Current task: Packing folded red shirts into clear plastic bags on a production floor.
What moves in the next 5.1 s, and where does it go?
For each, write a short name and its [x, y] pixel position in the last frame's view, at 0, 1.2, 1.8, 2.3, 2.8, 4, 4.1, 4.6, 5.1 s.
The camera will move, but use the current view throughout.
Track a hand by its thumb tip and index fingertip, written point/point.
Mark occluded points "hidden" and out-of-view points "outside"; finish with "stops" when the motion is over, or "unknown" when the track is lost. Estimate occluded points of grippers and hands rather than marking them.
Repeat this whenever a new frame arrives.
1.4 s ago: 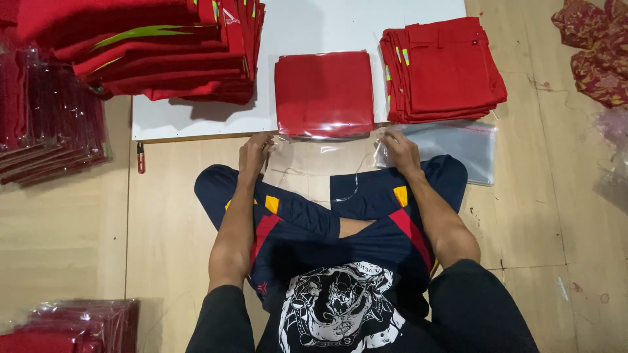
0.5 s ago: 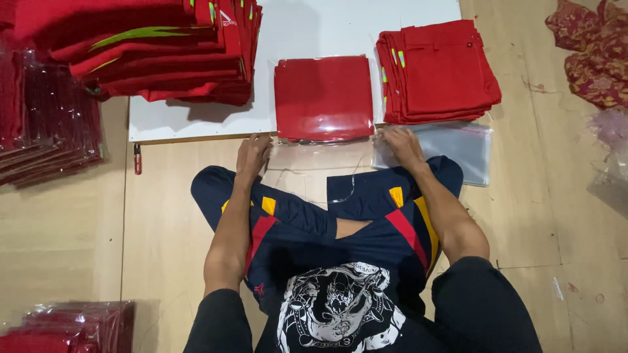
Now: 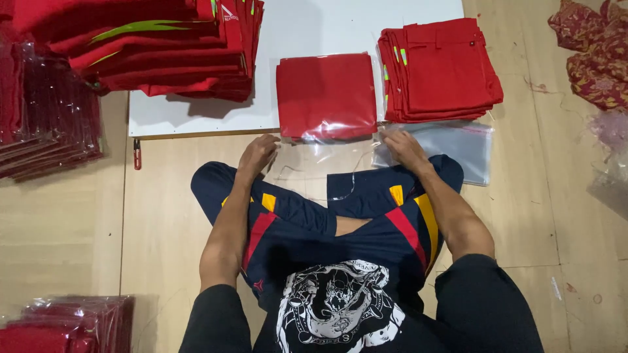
folded red garment in clear plastic bag: [326, 98] [325, 98] [322, 98] [322, 98] [323, 102] [323, 105] [322, 104] [319, 107] [319, 111]
left hand: [275, 151]/[274, 150] [277, 147]/[276, 144] [269, 143]/[274, 143] [270, 141]/[270, 143] [269, 142]/[269, 144] [275, 130]/[273, 134] [275, 129]/[273, 136] [268, 136]/[267, 137] [268, 137]/[268, 136]
right hand: [383, 142]/[385, 144] [385, 133]/[386, 132] [382, 128]/[383, 129] [381, 128]/[381, 128] [379, 131]/[382, 132] [380, 129]/[380, 132] [380, 128]/[382, 133] [381, 134]/[382, 135] [376, 137]/[374, 137]

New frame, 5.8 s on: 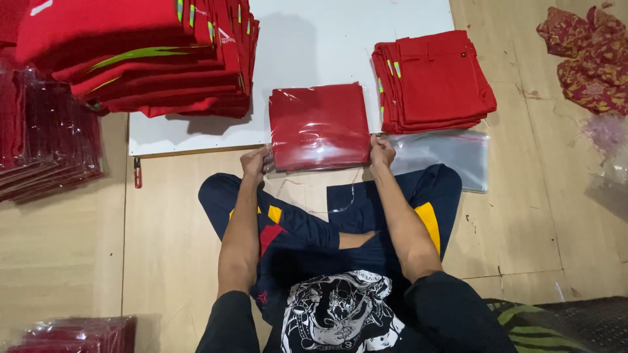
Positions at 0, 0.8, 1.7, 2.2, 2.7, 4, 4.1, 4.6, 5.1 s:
folded red garment in clear plastic bag: [319, 127] [320, 130] [321, 134] [318, 133] [318, 135] [322, 111] [321, 112] [321, 113] [320, 119]
left hand: [268, 148]/[268, 147] [270, 144]/[271, 146] [273, 144]/[277, 149] [275, 145]/[275, 151] [273, 145]/[272, 147] [280, 148]/[279, 151] [280, 154]/[279, 152] [284, 161]/[284, 156] [284, 157]/[282, 156]
right hand: [372, 135]/[374, 139] [372, 135]/[373, 141] [372, 138]/[374, 141] [368, 136]/[371, 140] [361, 135]/[359, 144] [333, 159]/[322, 134] [326, 166]/[321, 132] [332, 137]/[340, 118] [328, 143]/[339, 123]

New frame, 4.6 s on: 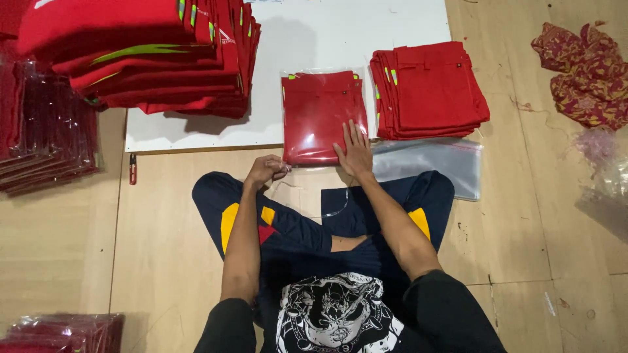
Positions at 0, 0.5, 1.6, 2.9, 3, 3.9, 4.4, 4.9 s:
folded red garment in clear plastic bag: [324, 119] [322, 126] [320, 128] [319, 121] [319, 123] [303, 170] [142, 239] [99, 296]
left hand: [285, 165]/[284, 161] [285, 162]/[283, 160] [317, 129]/[312, 115] [317, 122]/[317, 105] [316, 122]/[316, 104] [284, 149]/[278, 142] [139, 219]/[127, 216] [109, 287]/[57, 293]
right hand: [334, 144]/[343, 124] [330, 149]/[342, 129] [325, 128]/[332, 112] [323, 120]/[330, 102] [321, 120]/[329, 103] [338, 160]/[342, 156] [205, 188]/[216, 173] [170, 252]/[177, 224]

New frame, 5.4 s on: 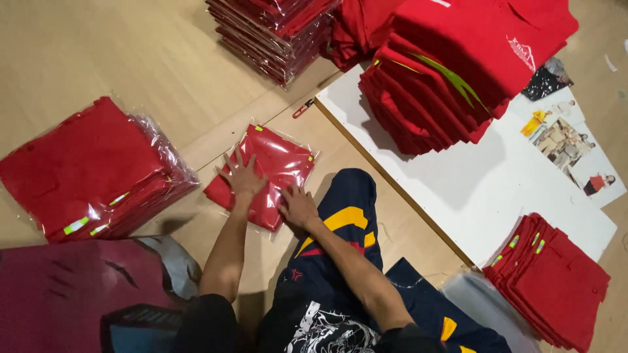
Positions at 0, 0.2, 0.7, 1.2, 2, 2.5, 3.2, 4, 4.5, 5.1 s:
folded red garment in clear plastic bag: [264, 176] [261, 175] [261, 169] [260, 168] [291, 176] stops
empty clear plastic bag: hidden hidden hidden hidden hidden [516, 328] [522, 327] [524, 329] [528, 332] [507, 313]
left hand: [265, 175]/[253, 155] [276, 175]/[256, 155] [277, 177]/[264, 153] [277, 176]/[263, 152] [440, 266]/[442, 268] [459, 286]/[456, 278] [455, 280]/[457, 278] [451, 278]/[456, 280] [469, 284]/[464, 278] [451, 277]/[444, 267]
right hand: [280, 207]/[279, 189] [280, 194]/[282, 175] [278, 192]/[284, 171] [287, 189]/[291, 174] [473, 287]/[479, 286] [483, 296]/[485, 293] [488, 294]/[493, 293] [482, 293]/[492, 294] [489, 293]/[497, 294] [481, 288]/[488, 292]

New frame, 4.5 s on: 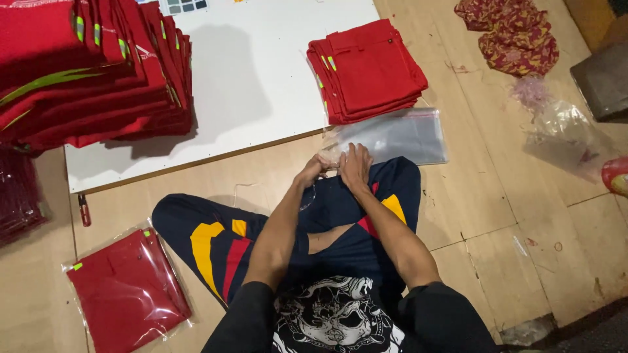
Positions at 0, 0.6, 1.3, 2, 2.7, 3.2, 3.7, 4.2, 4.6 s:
empty clear plastic bag: [386, 138] [371, 141] [357, 145] [298, 141] [246, 114] [257, 112] [263, 116] [259, 108] [265, 120]
left hand: [332, 161]/[328, 160] [327, 167]/[316, 168] [319, 179]/[306, 176] [253, 162]/[251, 138] [188, 107]/[177, 91] [218, 161]/[221, 142] [272, 165]/[250, 129] [256, 161]/[261, 154] [273, 161]/[274, 154]
right hand: [344, 151]/[350, 142] [342, 152]/[350, 145] [354, 147]/[366, 141] [344, 146]/[350, 137] [311, 103]/[310, 101] [317, 145]/[318, 137] [312, 147]/[315, 141] [311, 137]/[328, 118] [277, 161]/[273, 153]

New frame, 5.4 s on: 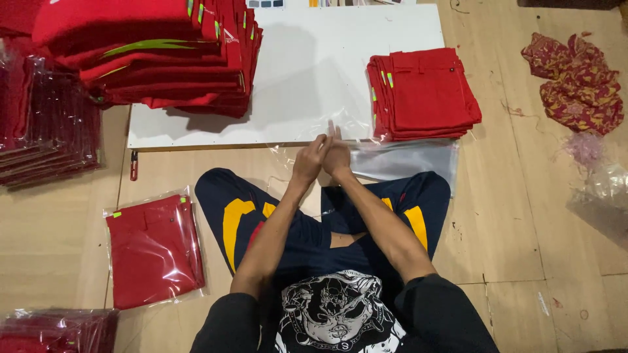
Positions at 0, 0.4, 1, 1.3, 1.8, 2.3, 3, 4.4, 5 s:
empty clear plastic bag: [322, 114] [324, 117] [336, 126] [338, 144] [347, 156] [340, 166] [330, 166] [320, 161] [303, 147]
left hand: [326, 144]/[330, 137] [328, 145]/[335, 141] [362, 164]/[365, 156] [367, 176]/[367, 167] [314, 128]/[305, 119] [284, 133]/[274, 127] [274, 129]/[274, 124] [273, 112]/[276, 108] [275, 109]/[258, 93]
right hand: [324, 148]/[326, 138] [325, 139]/[329, 119] [325, 146]/[318, 124] [311, 158]/[311, 139] [310, 165]/[309, 142] [300, 158]/[302, 128] [328, 137]/[347, 113] [305, 167]/[306, 152] [306, 152]/[310, 129]

